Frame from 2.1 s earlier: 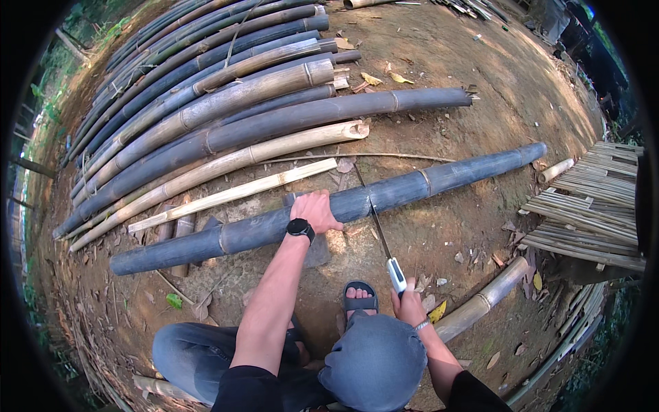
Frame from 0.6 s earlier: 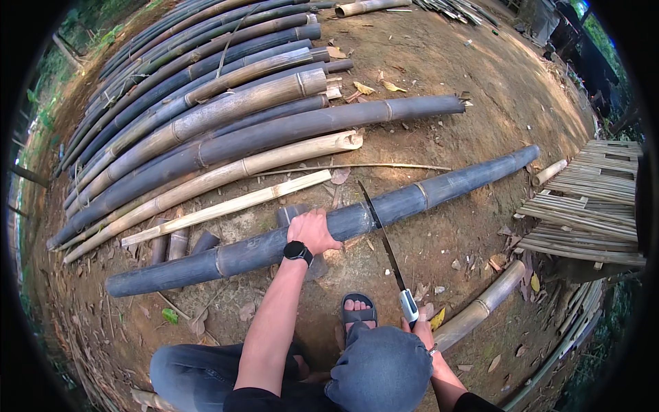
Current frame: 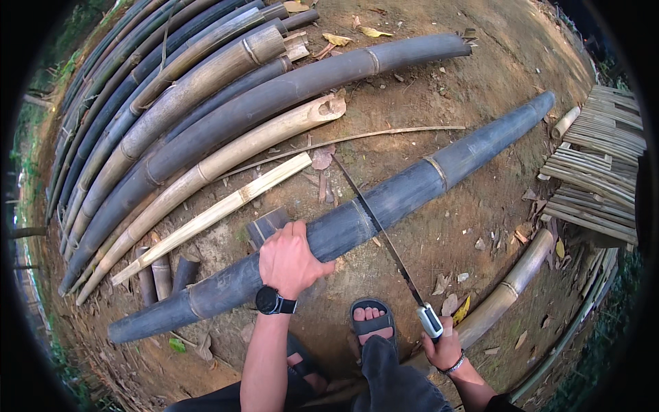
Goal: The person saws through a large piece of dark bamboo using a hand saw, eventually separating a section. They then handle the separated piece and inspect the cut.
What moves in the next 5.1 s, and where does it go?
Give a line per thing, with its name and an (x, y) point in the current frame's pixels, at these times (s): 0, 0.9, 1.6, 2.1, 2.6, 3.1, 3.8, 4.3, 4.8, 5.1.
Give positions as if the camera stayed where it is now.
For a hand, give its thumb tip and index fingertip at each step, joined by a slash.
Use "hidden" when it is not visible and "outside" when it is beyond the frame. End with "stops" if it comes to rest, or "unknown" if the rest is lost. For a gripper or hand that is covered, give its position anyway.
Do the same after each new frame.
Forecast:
hand saw with white handle: (416, 297) (394, 264) (403, 288) (394, 252) (414, 299) (400, 270) (412, 296) (397, 262) (407, 275) (408, 284)
right hand: (421, 333)/(437, 317) (404, 315)/(422, 305) (411, 320)/(425, 310) (405, 302)/(420, 291) (414, 321)/(430, 311) (408, 315)/(423, 305) (414, 325)/(430, 313) (409, 311)/(425, 300) (416, 315)/(432, 298) (415, 317)/(431, 303)

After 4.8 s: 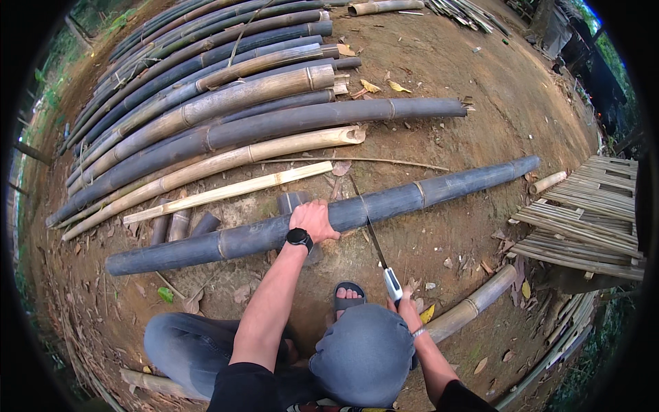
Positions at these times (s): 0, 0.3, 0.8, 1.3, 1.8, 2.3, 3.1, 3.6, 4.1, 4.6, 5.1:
long dark bamboo pole: (346, 214) (342, 213) (343, 214) (344, 216) (342, 218) (345, 219) (349, 220) (348, 218) (345, 204) (344, 198) (351, 202)
hand saw with white handle: (385, 267) (385, 274) (378, 268) (376, 258) (386, 298) (381, 267) (388, 276) (392, 296) (388, 282) (404, 314) (389, 242)
left hand: (337, 238)/(319, 212) (335, 236)/(319, 212) (335, 236)/(318, 211) (335, 235)/(318, 211) (334, 237)/(319, 213) (334, 240)/(317, 217) (340, 241)/(323, 216) (340, 240)/(322, 220) (336, 223)/(321, 198) stops
right hand: (387, 301)/(402, 290) (387, 301)/(401, 294) (381, 298)/(394, 292) (379, 301)/(392, 293) (386, 318)/(399, 310) (382, 306)/(396, 299) (390, 311)/(403, 306) (391, 324)/(404, 317) (388, 311)/(401, 306) (403, 345)/(417, 337) (390, 278)/(403, 273)

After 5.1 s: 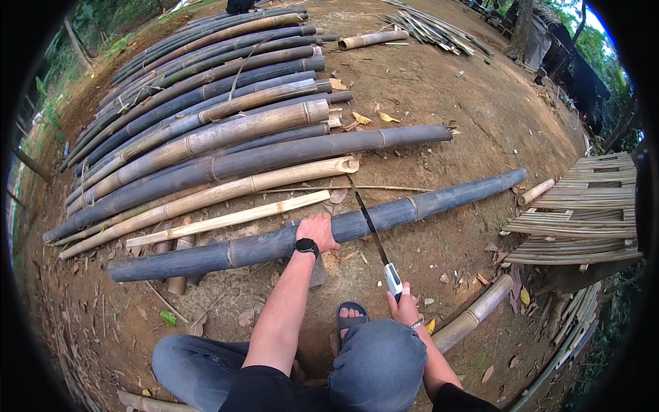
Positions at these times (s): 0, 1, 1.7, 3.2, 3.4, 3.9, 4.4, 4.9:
hand saw with white handle: (386, 262) (383, 281) (373, 263) (377, 278) (385, 301) (373, 269) (381, 293) (375, 274)
right hand: (389, 295)/(401, 289) (385, 307)/(398, 301) (378, 303)/(391, 298) (381, 310)/(394, 304) (384, 321)/(395, 318) (379, 309)/(392, 305) (381, 312)/(394, 308) (378, 303)/(391, 297)

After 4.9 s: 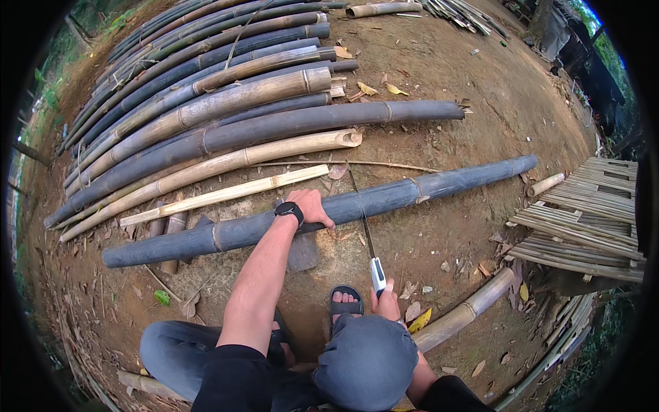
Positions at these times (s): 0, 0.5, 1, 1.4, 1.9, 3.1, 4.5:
long dark bamboo pole: (340, 208) (344, 213) (350, 220) (354, 221) (351, 220) stops
hand saw with white handle: (374, 257) (381, 269) (385, 276) (389, 280) (388, 281) (422, 318) (382, 274)
left hand: (332, 226)/(315, 208) (334, 233)/(319, 214) (337, 243)/(322, 221) stops
right hand: (375, 288)/(389, 282) (381, 299)/(396, 291) (383, 303)/(398, 296) (387, 303)/(398, 299) (389, 306)/(401, 302) (418, 361)/(433, 351) (380, 297)/(394, 291)

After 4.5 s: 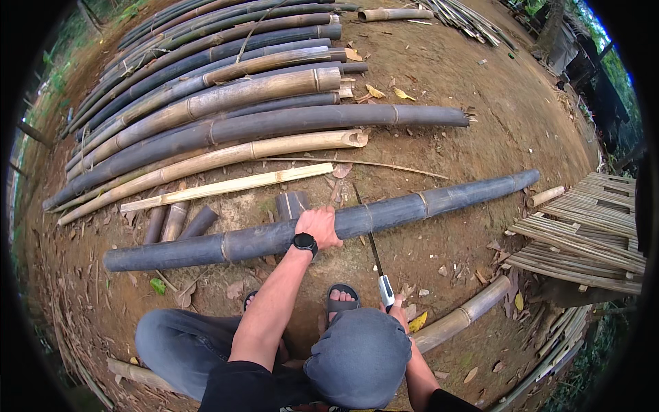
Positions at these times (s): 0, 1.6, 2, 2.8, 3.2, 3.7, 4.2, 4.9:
long dark bamboo pole: (351, 222) (346, 220) (348, 224) (340, 219) (341, 219) (334, 219) stops
hand saw with white handle: (381, 274) (376, 276) (376, 265) (379, 293) (379, 270) (378, 304) (369, 253) (363, 264)
left hand: (340, 243)/(326, 217) (336, 241)/(322, 215) (335, 243)/(323, 215) (332, 240)/(318, 213) stops
right hand: (378, 296)/(392, 291) (378, 308)/(390, 305) (375, 301)/(385, 296) (382, 323)/(389, 317) (380, 310)/(387, 304) (384, 331)/(389, 324) (368, 296)/(376, 290) (365, 302)/(376, 296)

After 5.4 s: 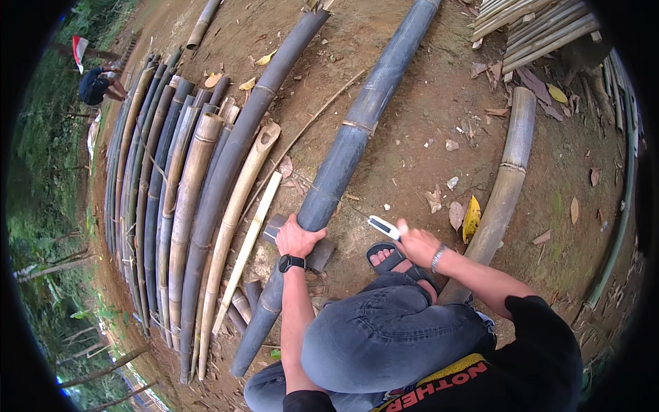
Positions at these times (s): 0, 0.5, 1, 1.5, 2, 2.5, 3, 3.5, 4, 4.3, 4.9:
hand saw with white handle: (368, 218) (388, 236) (369, 212) (413, 234) (377, 204) (408, 226) (407, 218) (430, 222) (357, 198) (357, 194) (374, 202)
left hand: (323, 230)/(296, 217) (323, 234)/(296, 224) (330, 232)/(305, 224) (332, 228)/(305, 222) (333, 227)/(306, 218) (336, 228)/(310, 219) (331, 224)/(302, 214) stops
right hand: (391, 242)/(399, 227) (405, 256)/(415, 242) (403, 242)/(413, 229) (430, 255)/(438, 238) (411, 235)/(420, 220) (424, 247)/(434, 229) (437, 248)/(446, 228) (454, 259)/(461, 243) (383, 222)/(393, 208) (383, 217)/(392, 203) (396, 226)/(405, 211)

